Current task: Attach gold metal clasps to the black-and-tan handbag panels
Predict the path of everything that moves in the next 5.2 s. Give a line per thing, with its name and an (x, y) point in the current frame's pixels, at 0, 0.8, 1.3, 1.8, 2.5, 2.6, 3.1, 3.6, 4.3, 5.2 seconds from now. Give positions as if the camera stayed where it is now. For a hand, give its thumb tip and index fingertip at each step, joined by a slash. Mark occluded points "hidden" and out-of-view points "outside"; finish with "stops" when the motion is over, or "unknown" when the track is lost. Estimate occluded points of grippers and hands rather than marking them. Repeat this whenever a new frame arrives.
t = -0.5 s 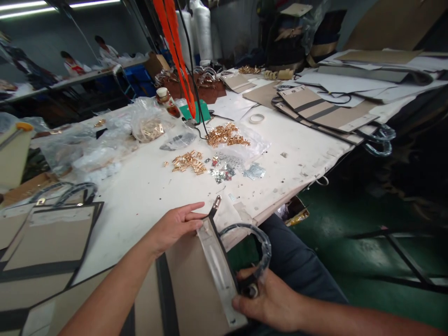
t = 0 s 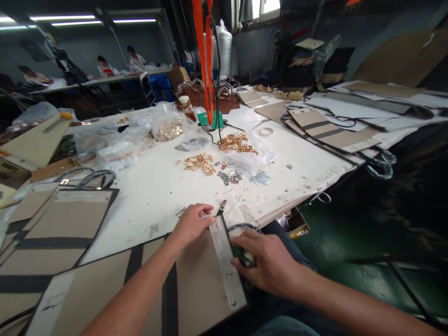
black-and-tan handbag panel with handles: (143, 294) (134, 286) (142, 277) (133, 281) (130, 304) (130, 306) (130, 308) (129, 306) (128, 304) (135, 278)
small cylindrical hand tool: (246, 259) (225, 244) (222, 245) (243, 194) (234, 198) (224, 212) (217, 217) (217, 217) (217, 219) (223, 207)
narrow silver backing plate: hidden hidden hidden (237, 198) (229, 210) (217, 225) (209, 230) stops
left hand: (214, 219)/(213, 211) (207, 245)/(208, 227) (207, 244)/(209, 226) (207, 245)/(207, 226) (207, 247)/(207, 228) (207, 247)/(207, 228) (208, 247)/(207, 229) (207, 247)/(208, 229) (207, 247)/(208, 229) (206, 231)/(209, 229)
right hand: (237, 263)/(231, 247) (224, 245)/(216, 224) (223, 246)/(218, 232) (241, 202)/(234, 195) (228, 211)/(236, 214) (219, 222)/(227, 224) (217, 227)/(223, 228) (217, 228)/(223, 229) (216, 227)/(219, 230) (222, 214)/(223, 214)

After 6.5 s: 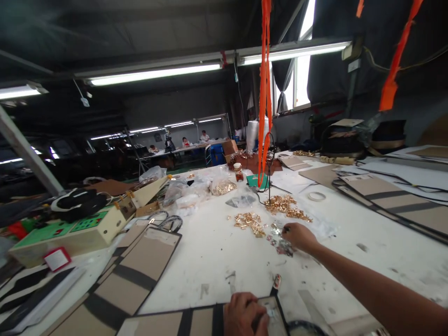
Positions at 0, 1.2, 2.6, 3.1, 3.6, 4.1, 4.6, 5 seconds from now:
black-and-tan handbag panel with handles: (196, 323) outside outside outside outside outside stops
small cylindrical hand tool: (285, 231) outside outside outside outside outside outside (300, 301)
square silver backing plate: (281, 233) outside outside outside outside stops
left hand: (258, 315)/(264, 310) (269, 309)/(270, 307) stops
right hand: (285, 233)/(282, 234) outside outside outside outside outside outside (286, 278)/(286, 284)

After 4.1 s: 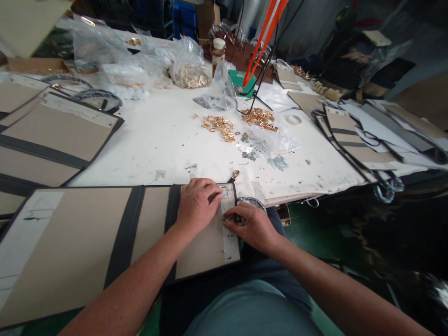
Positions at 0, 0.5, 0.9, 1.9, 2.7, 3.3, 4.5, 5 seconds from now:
black-and-tan handbag panel with handles: (122, 240) (123, 240) (126, 240) (125, 239) (119, 240) (123, 240) (128, 237) (134, 229)
small cylindrical hand tool: (237, 219) (239, 221) (261, 187) (224, 170) (228, 172) (228, 180) (246, 201) (270, 207)
left hand: (219, 194)/(221, 193) (219, 194)/(221, 192) (219, 193)/(221, 192) (217, 197)/(217, 191) (217, 197)/(216, 192) (217, 195)/(216, 193) (228, 269)/(231, 227) (226, 266)/(230, 223)
right hand: (229, 223)/(224, 217) (229, 224)/(224, 217) (256, 168)/(250, 176) (205, 159)/(222, 178) (214, 159)/(226, 180) (213, 170)/(226, 187) (244, 175)/(246, 193) (274, 178)/(275, 199)

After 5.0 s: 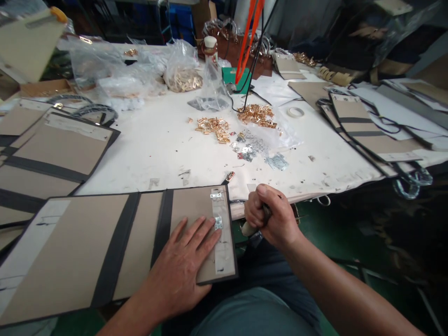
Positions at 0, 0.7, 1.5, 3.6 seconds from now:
small cylindrical hand tool: (255, 220) (224, 213) (213, 214) outside
right hand: (258, 187)/(262, 209) (213, 203)/(225, 219) (200, 193)/(215, 212) unknown

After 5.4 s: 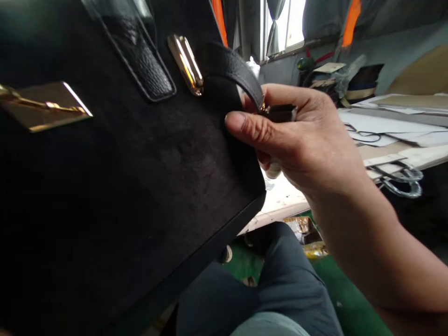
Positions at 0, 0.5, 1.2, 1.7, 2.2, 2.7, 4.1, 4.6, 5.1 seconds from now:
black-and-tan handbag panel with handles: (119, 168) (159, 192) (214, 218) (219, 225) (222, 229) (219, 229) (222, 228) (213, 216) (235, 202)
small cylindrical hand tool: (275, 154) (285, 150) (251, 189) (249, 202) (237, 179) (208, 191) (208, 195) (214, 224) (248, 216)

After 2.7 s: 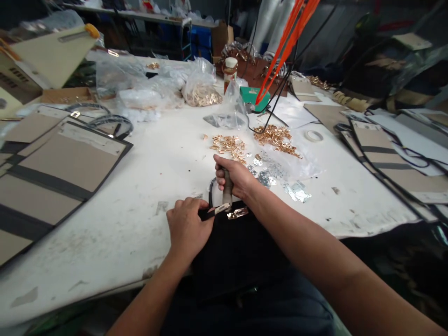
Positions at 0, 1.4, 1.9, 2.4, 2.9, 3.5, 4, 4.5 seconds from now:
black-and-tan handbag panel with handles: (234, 250) (238, 249) (249, 257) hidden hidden outside (305, 298) (317, 285)
small cylindrical hand tool: (227, 188) (225, 193) (254, 279) hidden outside (268, 239) (248, 214) (268, 261)
left hand: (211, 210)/(207, 210) (212, 208)/(207, 209) (187, 221)/(203, 212) unknown
right hand: (212, 154)/(218, 167) (211, 153)/(220, 168) (231, 285)/(229, 272) unknown

